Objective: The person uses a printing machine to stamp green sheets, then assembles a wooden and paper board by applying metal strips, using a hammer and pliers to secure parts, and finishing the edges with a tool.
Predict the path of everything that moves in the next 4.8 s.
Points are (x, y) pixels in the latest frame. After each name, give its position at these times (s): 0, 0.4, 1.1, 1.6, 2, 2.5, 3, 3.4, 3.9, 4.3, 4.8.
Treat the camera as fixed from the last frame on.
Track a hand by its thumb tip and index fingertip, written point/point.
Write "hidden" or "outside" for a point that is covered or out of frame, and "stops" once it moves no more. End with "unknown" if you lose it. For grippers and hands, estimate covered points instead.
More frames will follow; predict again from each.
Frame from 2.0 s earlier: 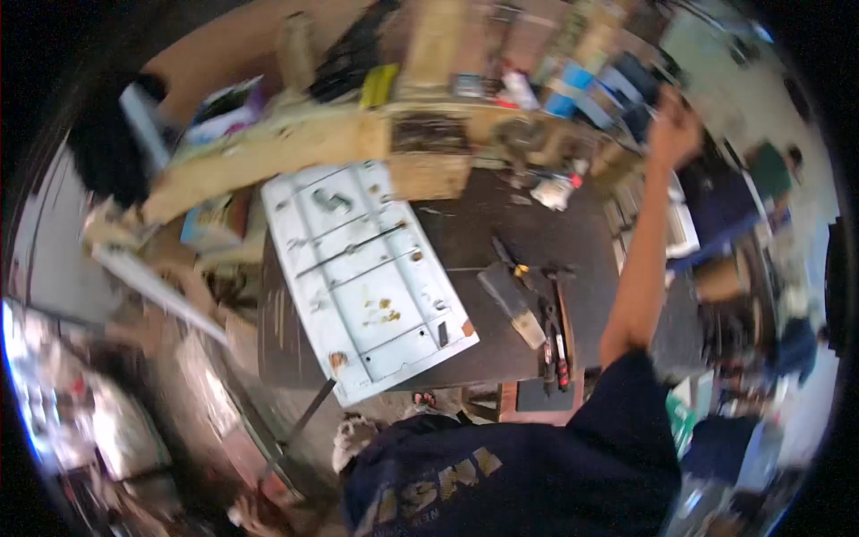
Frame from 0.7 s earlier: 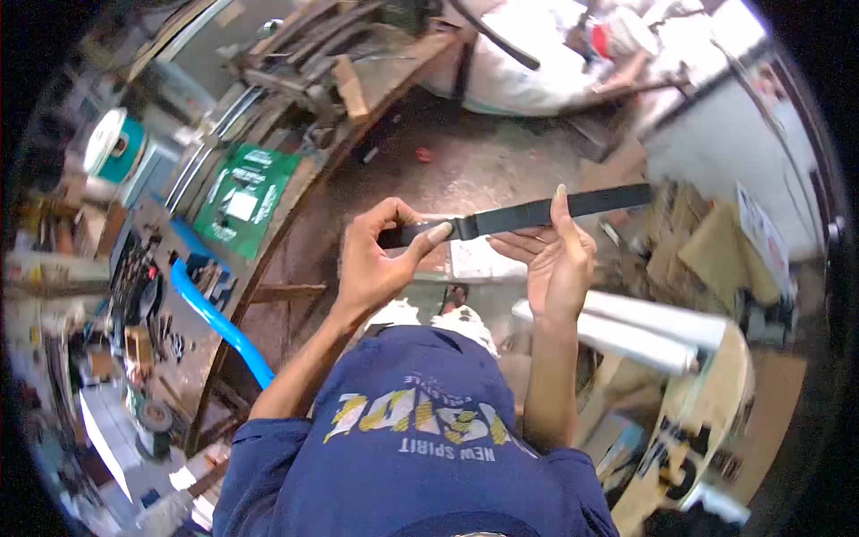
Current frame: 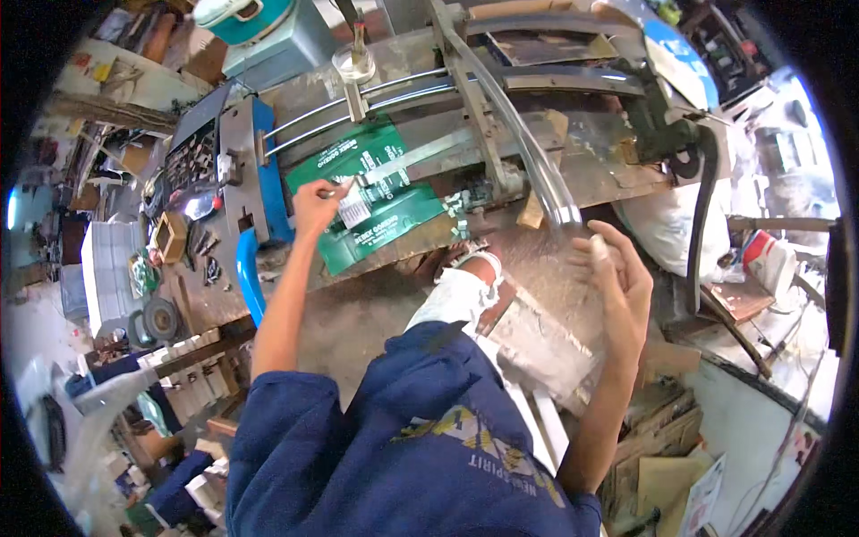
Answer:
long dark metal strip: (429, 153) (490, 164) (502, 198) (502, 180) (497, 181) (508, 167) (470, 174) (497, 140) (499, 166) (509, 171) (513, 176)
long steel press lever: (517, 132) (481, 11) (466, 60) (465, 61) (464, 60) (474, 112) (475, 88) (475, 88) (463, 9) (475, 19) (455, 55)
left hand: (348, 186)/(335, 195) (420, 168)/(398, 169) (421, 200)/(385, 201) (430, 182)/(397, 185) (423, 188)/(394, 189) (440, 176)/(403, 184) (398, 189)/(386, 197) (408, 176)/(395, 182) (419, 180)/(414, 176) (408, 184)/(409, 180) (439, 177)/(426, 176)
right hand: (597, 250)/(588, 229) (503, 110)/(513, 142) (478, 130)/(516, 158) (485, 172)/(523, 192) (487, 177)/(516, 221) (497, 233)/(502, 250) (567, 155)/(567, 165) (584, 125)/(579, 137) (515, 105)/(545, 160) (488, 9)/(511, 52) (487, 40)/(516, 72)

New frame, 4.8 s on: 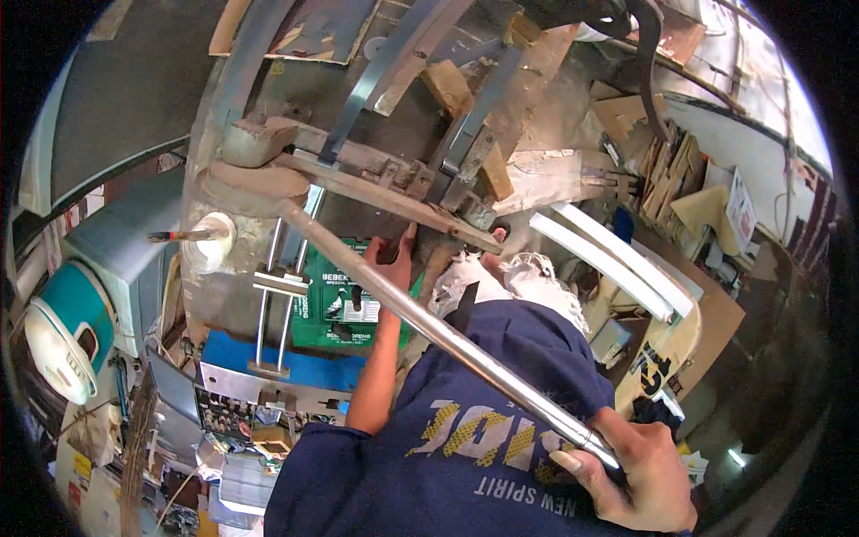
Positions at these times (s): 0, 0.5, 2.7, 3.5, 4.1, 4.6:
long dark metal strip: (450, 164) (453, 168) (638, 428) (466, 459) (512, 427) (509, 431)
long steel press lever: (436, 329) (431, 312) (597, 413) hidden hidden hidden
left hand: (400, 234)/(388, 241) (406, 239)/(390, 244) outside (610, 479)/(615, 481) (558, 472)/(574, 463) (501, 433)/(502, 428)
right hand: (572, 460)/(583, 430) (552, 425)/(593, 420) (682, 431)/(667, 412) (445, 478)/(444, 472) (503, 444)/(499, 439) (505, 483)/(503, 482)

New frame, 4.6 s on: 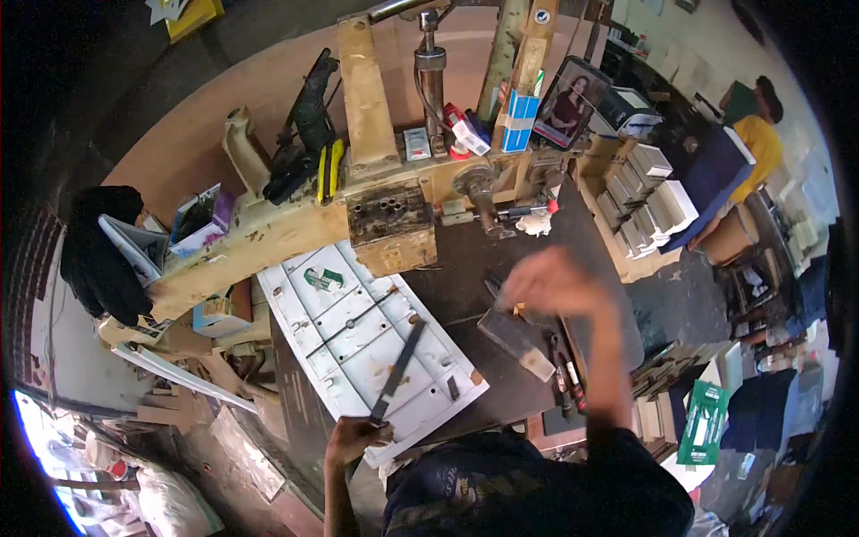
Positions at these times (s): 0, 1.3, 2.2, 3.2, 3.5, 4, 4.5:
long dark metal strip: (389, 389) (357, 423) (436, 438) (419, 444) (419, 446) (426, 447) (420, 433)
left hand: (384, 435)/(385, 422) (333, 420)/(325, 403) (403, 457)/(411, 445) (402, 470)/(390, 448) (397, 482)/(395, 462) (403, 471)/(406, 466) (396, 452)/(397, 439)
right hand: (510, 298)/(518, 296) (421, 362)/(409, 339) (484, 422)/(472, 418) (457, 459)/(447, 448) (457, 436)/(435, 422) (473, 418)/(464, 412) (466, 407)/(456, 406)

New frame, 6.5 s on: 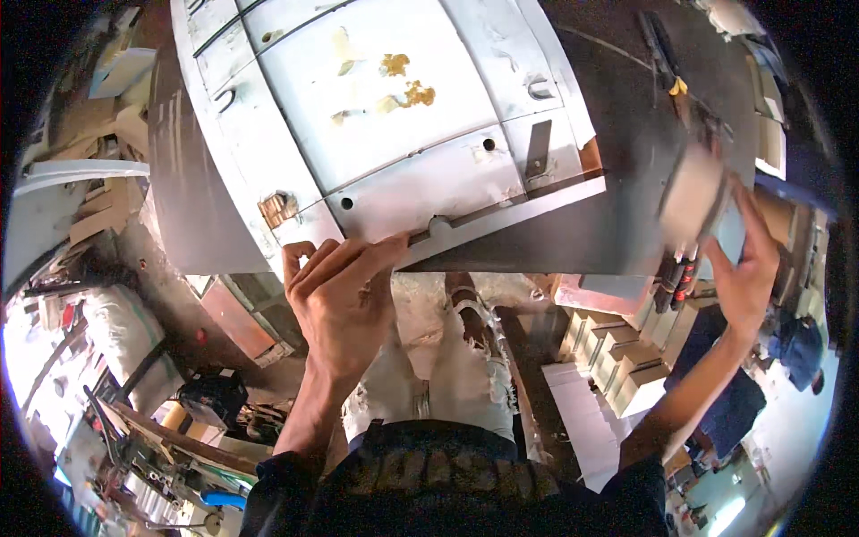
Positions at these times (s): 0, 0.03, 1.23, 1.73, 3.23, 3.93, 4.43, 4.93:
long dark metal strip: (429, 239) (430, 238) (415, 238) (384, 257) (481, 218) (471, 221) (484, 214) (441, 241)
pale block mallet with dark wrapped grip: (690, 208) (679, 243) (484, 265) (468, 266) (535, 241) (670, 189) stops
small dark metal blade: (538, 148) (538, 148) (538, 148) (538, 148) (538, 148) (538, 148) (548, 124) (656, 192)
left hand: (379, 263)/(394, 240) (380, 263)/(396, 241) (376, 258)/(398, 236) (302, 296)/(299, 277) (459, 218)/(479, 207) (524, 275)/(528, 241) (545, 228)/(535, 188) (535, 209)/(553, 179)
right hand: (693, 213)/(703, 166) (702, 234)/(707, 181) (461, 328)/(530, 260) (442, 326)/(509, 262) (519, 318)/(595, 255) (593, 151)/(567, 104) (572, 117)/(554, 108) (646, 207)/(655, 190)

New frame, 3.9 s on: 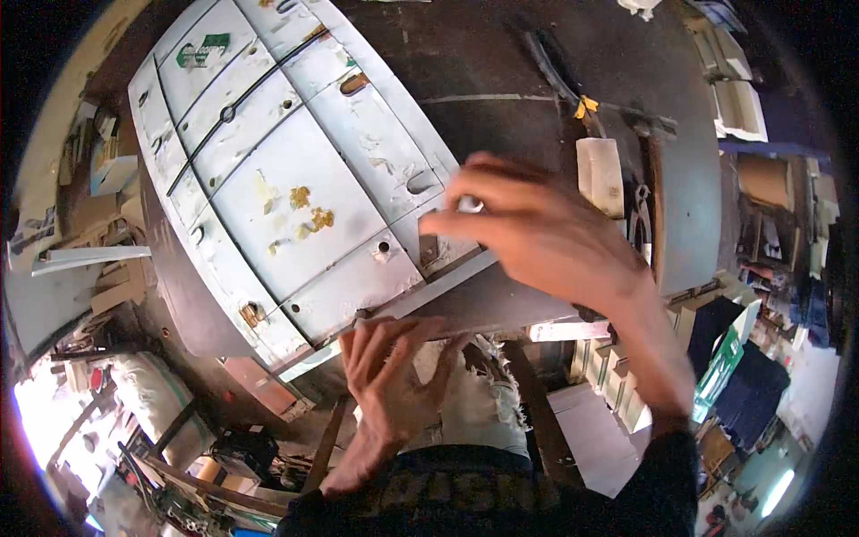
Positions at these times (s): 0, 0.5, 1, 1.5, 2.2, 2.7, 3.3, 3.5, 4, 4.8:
long dark metal strip: (389, 309) (391, 306) (370, 327) (428, 296) (428, 293) (435, 288) (361, 330) (350, 332) (350, 336) (346, 339)
small dark metal blade: (428, 242) (439, 211) (566, 243) (491, 262) (485, 260) (486, 255) (481, 315) (422, 333) (318, 360) (313, 360)
left hand: (447, 343)/(435, 320) (454, 303)/(426, 279) (455, 282)/(462, 254) (453, 270)/(461, 253) (446, 269)/(459, 252) (448, 268)/(467, 248) (387, 368)/(344, 310) (299, 386)/(269, 355) (283, 373)/(279, 362) (279, 372)/(279, 364)
right hand: (482, 227)/(440, 196) (464, 195)/(446, 192) (557, 261)/(567, 240) (502, 278)/(513, 277) (490, 279)/(502, 278) (497, 276)/(505, 270) (484, 332)/(501, 322) (370, 380)/(378, 374) (320, 374)/(324, 377) (313, 375)/(316, 381)

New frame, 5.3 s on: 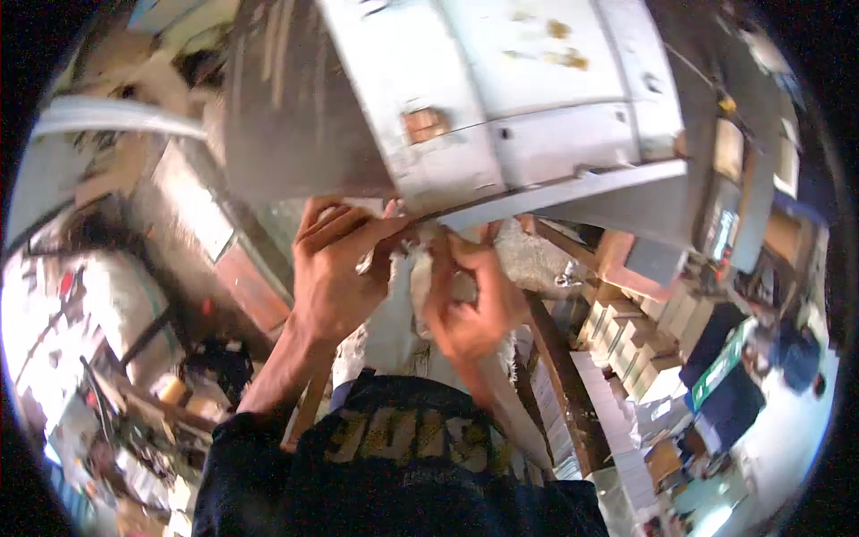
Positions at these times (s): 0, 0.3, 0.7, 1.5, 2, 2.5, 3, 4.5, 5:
long dark metal strip: (537, 196) (511, 183) (486, 170) (507, 174) (499, 182) (496, 187) stops
small dark metal blade: (507, 164) (550, 122) (594, 83) (539, 49) stops
left hand: (382, 246)/(403, 217) (362, 226)/(370, 212) (397, 225)/(404, 185) (399, 223)/(400, 220) (393, 226)/(393, 221) (389, 230)/(389, 226) (384, 232)/(389, 222) (387, 244)/(331, 216) (378, 296)/(343, 280)
right hand: (435, 254)/(450, 250) (451, 174)/(462, 170) (594, 81)/(591, 78) unknown

